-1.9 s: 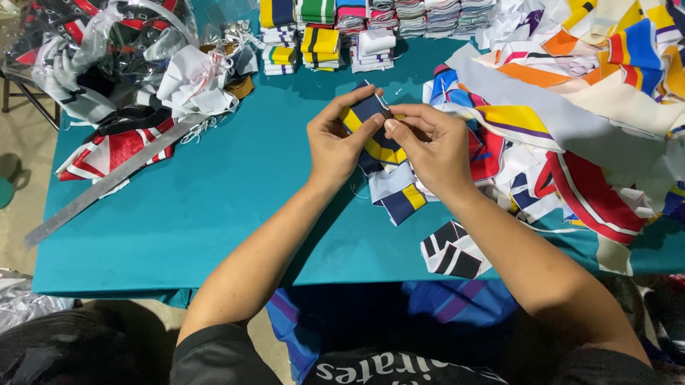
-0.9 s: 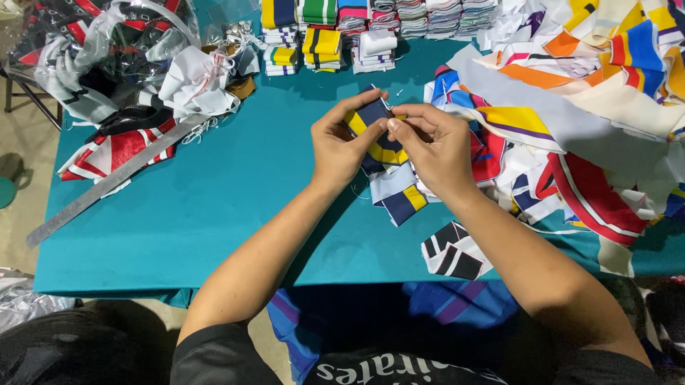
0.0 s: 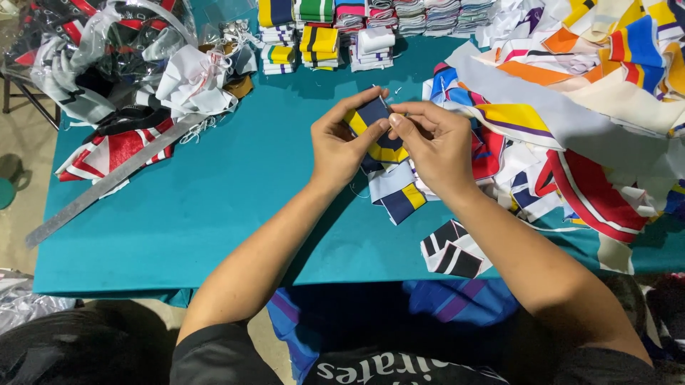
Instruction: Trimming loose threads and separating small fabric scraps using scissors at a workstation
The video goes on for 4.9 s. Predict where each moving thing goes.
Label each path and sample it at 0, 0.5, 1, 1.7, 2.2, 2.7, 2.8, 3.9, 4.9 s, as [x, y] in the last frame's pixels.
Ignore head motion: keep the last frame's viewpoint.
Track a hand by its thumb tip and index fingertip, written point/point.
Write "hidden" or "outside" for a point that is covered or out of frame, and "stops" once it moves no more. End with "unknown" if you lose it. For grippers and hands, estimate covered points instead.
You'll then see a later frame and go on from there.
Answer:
left hand: [391, 122]/[379, 87] [392, 123]/[379, 86] [394, 123]/[379, 84] [394, 124]/[381, 84] [379, 113]/[374, 89] [376, 109]/[366, 83] [373, 108]/[367, 86] [374, 108]/[363, 94] [375, 109]/[365, 93]

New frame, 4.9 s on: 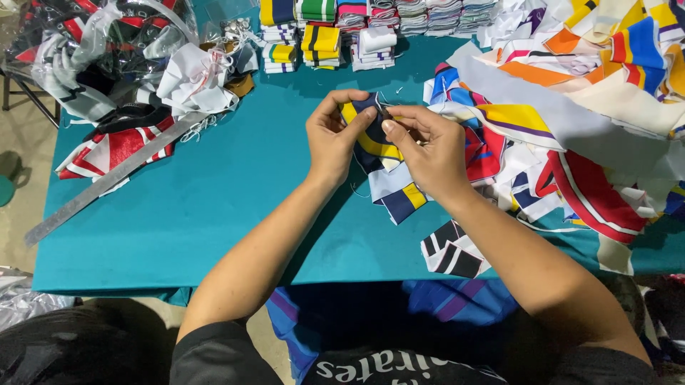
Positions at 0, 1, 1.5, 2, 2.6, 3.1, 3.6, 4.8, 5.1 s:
red and black thread snips: [385, 113] [386, 114] [387, 111] [389, 110] [390, 111] [389, 110] [388, 111] [460, 76] [428, 95]
left hand: [376, 109]/[366, 93] [379, 110]/[371, 94] [376, 109]/[373, 91] [369, 106]/[373, 89] [360, 106]/[375, 90] [359, 108]/[376, 92] [355, 106]/[373, 90] [366, 116]/[391, 114] [378, 117]/[396, 102]
right hand: [388, 121]/[385, 111] [387, 121]/[386, 112] [389, 118]/[389, 108] [390, 119]/[391, 105] [392, 119]/[391, 106] [390, 120]/[390, 107] [389, 120]/[390, 106] [453, 71]/[448, 51] [426, 92]/[417, 81]

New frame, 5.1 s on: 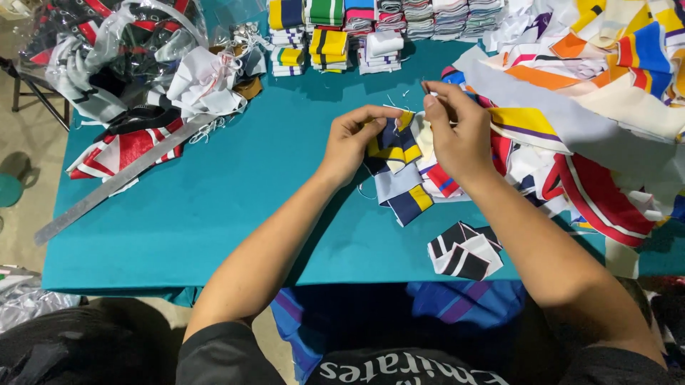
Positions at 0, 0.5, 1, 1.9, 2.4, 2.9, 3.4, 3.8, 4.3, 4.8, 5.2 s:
red and black thread snips: [435, 98] [420, 106] [403, 112] [397, 113] [400, 112] stops
left hand: [385, 119]/[402, 105] [372, 111]/[389, 97] [371, 106]/[380, 88] [373, 107]/[378, 87] [362, 111]/[384, 98] [366, 110]/[385, 97] [370, 109]/[384, 94] [374, 110]/[392, 99] [371, 115]/[393, 103] [374, 111]/[394, 94] [377, 110]/[393, 95]
right hand: [433, 95]/[423, 85] [424, 106]/[411, 104] [408, 114]/[399, 109] [400, 119]/[394, 112] [403, 117]/[396, 109] [401, 118]/[396, 111] [400, 119]/[396, 111] [400, 119]/[396, 113] [400, 120]/[395, 112] [402, 117]/[397, 109] [405, 117]/[399, 107]

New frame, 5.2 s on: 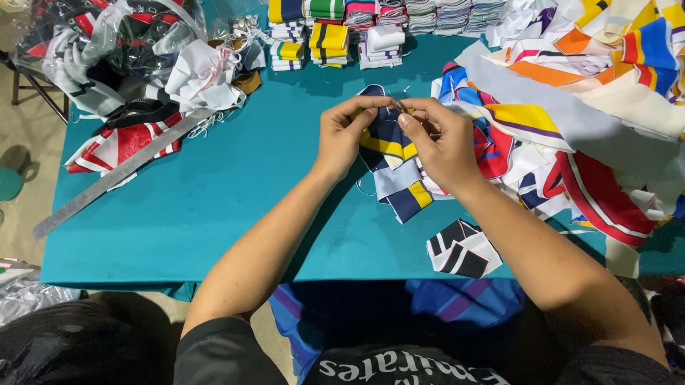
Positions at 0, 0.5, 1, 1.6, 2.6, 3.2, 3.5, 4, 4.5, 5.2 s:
red and black thread snips: [402, 109] [401, 109] [461, 87] [411, 105] [414, 118] [407, 119] [410, 116] stops
left hand: [376, 106]/[392, 92] [368, 106]/[387, 89] [365, 109]/[390, 106] [364, 103]/[373, 82] [376, 108]/[398, 91] [382, 103]/[404, 99] [385, 108]/[401, 87] [384, 104]/[401, 82] [385, 105]/[401, 85] [375, 111]/[399, 98]
right hand: [404, 114]/[398, 104] [403, 115]/[396, 107] [448, 87]/[452, 58] [410, 106]/[398, 100] [392, 118]/[393, 127] [387, 119]/[394, 138] [391, 118]/[398, 137] [396, 117]/[392, 130] stops

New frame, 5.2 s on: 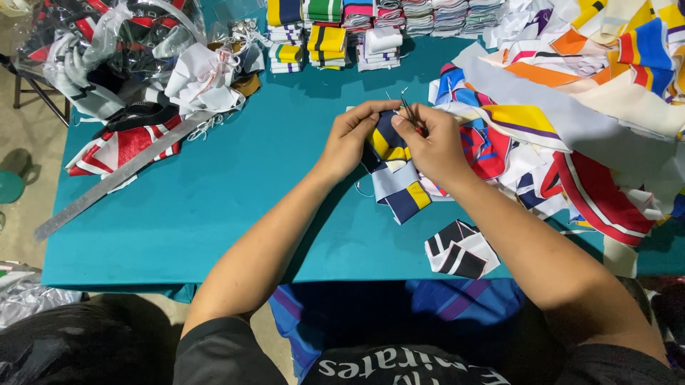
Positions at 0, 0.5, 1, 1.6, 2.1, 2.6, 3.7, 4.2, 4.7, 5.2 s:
red and black thread snips: [413, 119] [409, 126] [445, 91] [417, 114] [414, 114] [408, 113] [434, 91] [412, 103] stops
left hand: [374, 112]/[399, 99] [363, 108]/[386, 91] [366, 114]/[384, 89] [374, 111]/[388, 93] [372, 107]/[387, 94] [368, 106]/[384, 90] [365, 149]/[375, 144] [369, 152]/[380, 145] [382, 117]/[408, 108] [372, 117]/[391, 103]
right hand: [397, 114]/[394, 130] [396, 125]/[396, 134] [433, 90]/[419, 106] [421, 104]/[401, 107] [413, 108]/[396, 104] [405, 111]/[391, 107] [425, 95]/[421, 82] [408, 102]/[404, 98] [420, 100]/[409, 95] [414, 103]/[405, 97]

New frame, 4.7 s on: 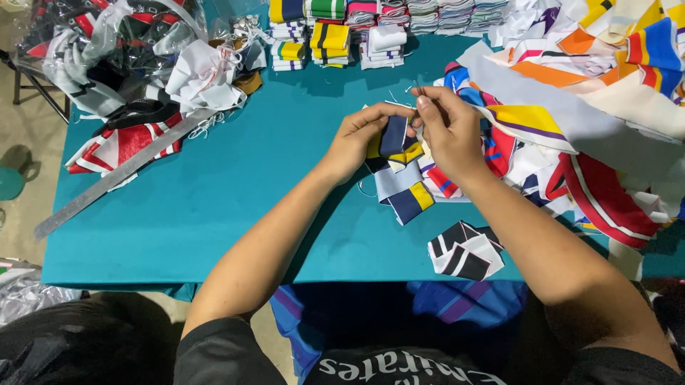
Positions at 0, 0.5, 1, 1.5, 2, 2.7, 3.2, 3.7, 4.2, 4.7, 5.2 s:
navy and yellow striped fabric strip: [392, 138] [389, 136] [388, 137] [388, 137] [380, 130] [391, 134] [388, 147] [382, 135] stops
red and black thread snips: [422, 98] [417, 101] [413, 105] [410, 108] [405, 119] [423, 116] [419, 120] stops
left hand: [384, 117]/[411, 108] [374, 117]/[394, 103] [378, 119]/[402, 107] [379, 117]/[397, 106] [374, 108]/[376, 80] [383, 110]/[397, 92] [396, 114]/[411, 84] [372, 105]/[388, 78] [378, 110]/[394, 93] [369, 110]/[390, 90] [377, 108]/[391, 90]
right hand: [423, 100]/[412, 95] [418, 103]/[408, 96] [412, 108]/[404, 102] [412, 111]/[400, 109] [401, 122]/[392, 121] [397, 124]/[394, 125] [395, 129]/[395, 133] [392, 132]/[392, 137] [397, 128]/[396, 135] stops

